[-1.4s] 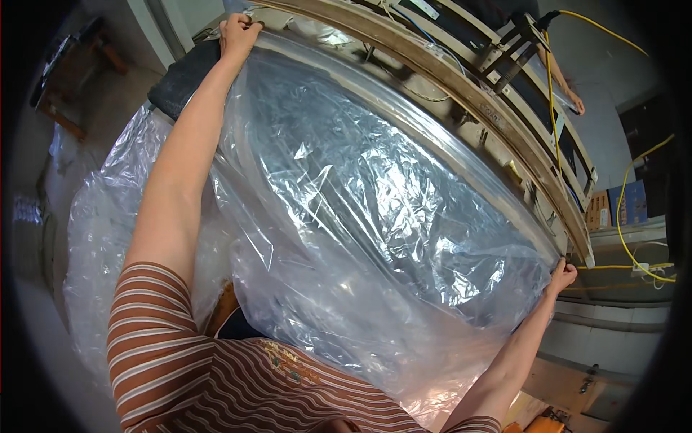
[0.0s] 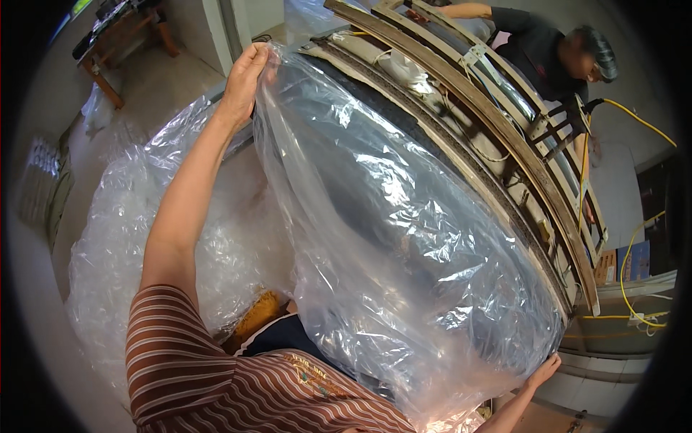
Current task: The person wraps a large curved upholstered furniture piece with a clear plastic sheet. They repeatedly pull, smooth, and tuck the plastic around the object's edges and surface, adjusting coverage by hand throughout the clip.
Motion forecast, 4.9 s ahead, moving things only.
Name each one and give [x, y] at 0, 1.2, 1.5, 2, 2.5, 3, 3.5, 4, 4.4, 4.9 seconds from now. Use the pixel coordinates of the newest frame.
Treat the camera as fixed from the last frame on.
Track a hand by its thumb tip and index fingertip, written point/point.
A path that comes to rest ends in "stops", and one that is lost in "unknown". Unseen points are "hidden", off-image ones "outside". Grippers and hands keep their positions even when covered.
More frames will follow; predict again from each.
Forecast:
large clear plastic sheet: [400, 238] [422, 326] [443, 348] [505, 366] [460, 327] [482, 338] [487, 348] [497, 351] [494, 349] [486, 356]
left hand: [265, 48]/[276, 53] [479, 213]/[481, 207] [483, 209]/[481, 201] [453, 215]/[455, 210] [330, 127]/[327, 125] [412, 192]/[416, 182] [478, 372]/[483, 362] [468, 379]/[496, 367] [460, 377]/[491, 372] [474, 349]/[477, 346]
right hand: [556, 355]/[554, 354] [435, 420]/[446, 410] [444, 403]/[444, 395] [576, 392]/[582, 395] [523, 361]/[540, 353] [531, 366]/[526, 358] [511, 376]/[497, 373] [521, 373]/[525, 363] [518, 376]/[516, 369] [544, 369]/[545, 365]

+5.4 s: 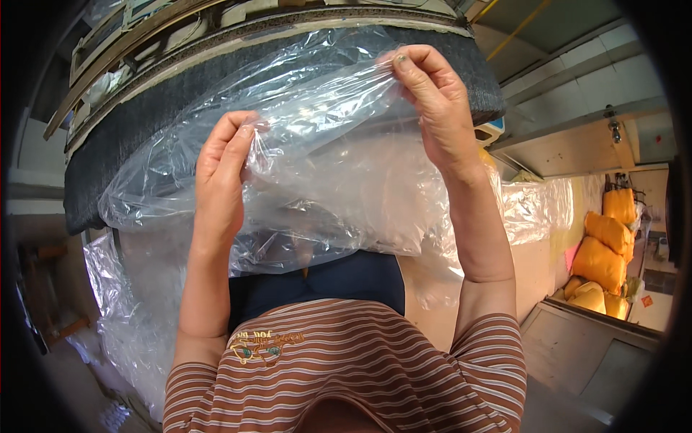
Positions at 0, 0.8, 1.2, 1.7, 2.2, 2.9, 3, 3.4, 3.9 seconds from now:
large clear plastic sheet: [297, 157] [297, 148] [298, 145] [295, 140] [289, 132] [304, 144] [319, 141] [321, 141] [274, 175]
left hand: [247, 126]/[262, 119] [257, 30]/[257, 33] [259, 17]/[248, 26] [251, 16]/[254, 37] [254, 17]/[253, 32] [235, 123]/[241, 116] [245, 131]/[249, 124] [243, 156]/[243, 142] [157, 195]/[150, 188]
right hand: [406, 59]/[396, 59] [360, 7]/[361, 11] [356, 7]/[366, 9] [366, 3]/[383, 10] outside/[397, 5] [404, 33]/[386, 34] [409, 53]/[393, 53] [497, 83]/[480, 75] [477, 46]/[468, 45]

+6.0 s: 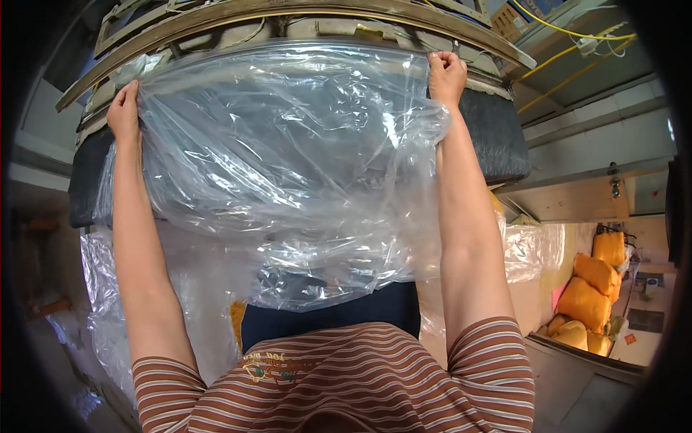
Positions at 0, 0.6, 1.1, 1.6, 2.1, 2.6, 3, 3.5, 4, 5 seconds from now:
large clear plastic sheet: [297, 173] [302, 168] [293, 177] [336, 242] [376, 268] [383, 278] [356, 281] [309, 310] [430, 257] [342, 191]
left hand: [134, 84]/[136, 84] [126, 89]/[127, 94] [81, 149]/[84, 147] [210, 162]/[204, 127] [430, 216]/[432, 208] [419, 244]/[422, 229] [384, 269]/[396, 258] unknown
right hand: [432, 55]/[437, 57] [453, 55]/[461, 66] [426, 98]/[432, 99] [458, 193]/[452, 194] [444, 245]/[436, 239] [444, 247]/[412, 244] [403, 307]/[383, 278] [445, 171]/[435, 170] [622, 212]/[619, 202] [506, 116]/[511, 108]

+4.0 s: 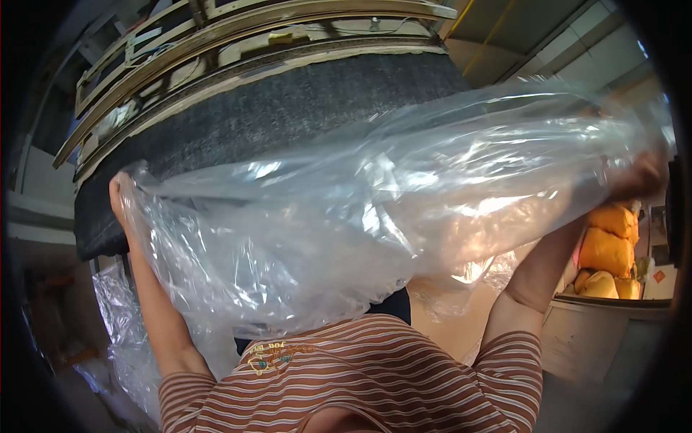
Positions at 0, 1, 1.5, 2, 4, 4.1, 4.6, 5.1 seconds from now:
large clear plastic sheet: [351, 211] [301, 184] [220, 222] [247, 213] [358, 207] [377, 196] [322, 207] [312, 176]
left hand: [121, 178]/[122, 175] [61, 218]/[58, 227] [77, 202]/[78, 199] [74, 198]/[74, 196] [105, 160]/[106, 158] [106, 158]/[107, 154] [73, 223]/[71, 222] [74, 225]/[71, 224]
right hand: [600, 127]/[594, 119] [446, 72]/[452, 64] [402, 82]/[396, 100] [306, 238]/[304, 226] [583, 229]/[585, 219] [597, 174]/[602, 167] [478, 177]/[470, 164] [471, 35]/[478, 31]

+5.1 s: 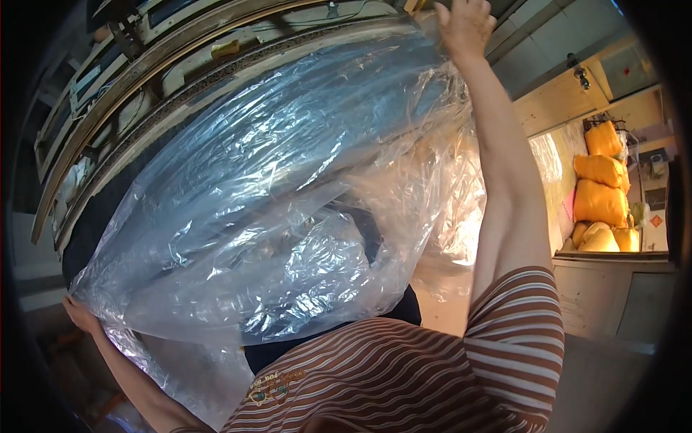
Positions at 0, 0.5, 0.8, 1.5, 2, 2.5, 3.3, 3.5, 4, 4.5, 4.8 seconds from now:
large clear plastic sheet: [287, 200] [276, 199] [276, 218] [280, 236] [211, 215] [208, 203] [214, 211] [245, 206] [272, 206] [290, 193] [278, 220]
left hand: [68, 295]/[65, 294] [66, 309]/[63, 307] [61, 347]/[62, 343] [101, 396]/[98, 390] [63, 260]/[65, 258] [62, 225]/[65, 229] [60, 239]/[65, 237] [48, 281]/[51, 276] [138, 183]/[132, 177] [107, 236]/[109, 235] [97, 312]/[98, 306]
right hand: [441, 8]/[448, 2] [405, 37]/[409, 24] [342, 108]/[332, 78] [315, 63]/[315, 57] [396, 21]/[399, 20] [394, 16]/[401, 20] [392, 9]/[399, 11] [348, 79]/[356, 72] [352, 120]/[372, 86] [393, 69]/[406, 46] [367, 107]/[373, 73]

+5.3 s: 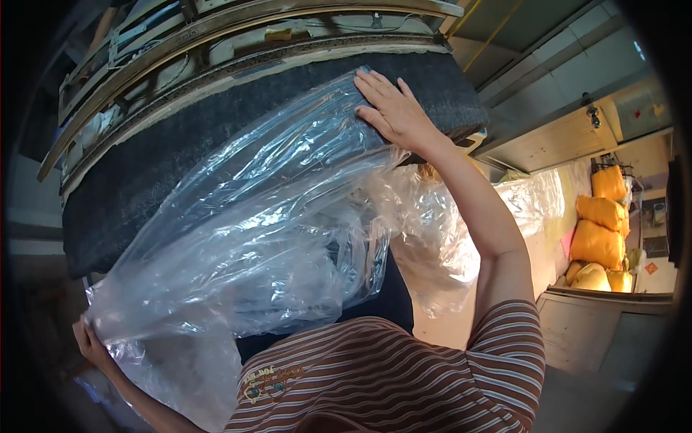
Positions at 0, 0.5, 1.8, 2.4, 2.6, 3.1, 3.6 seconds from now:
large clear plastic sheet: [276, 233] [269, 219] [249, 176] [246, 207] [265, 212] [277, 223] [196, 329]
left hand: [88, 323]/[86, 316] [98, 320]/[99, 312] [78, 167]/[82, 169] [111, 252]/[99, 241] [195, 250]/[173, 239] [202, 231]/[202, 225] unknown
right hand: [362, 110]/[362, 79] [375, 44]/[373, 43] [415, 30]/[421, 38] [460, 61]/[454, 59] [461, 58]/[453, 59] [453, 53]/[448, 54] [449, 55]/[445, 54]

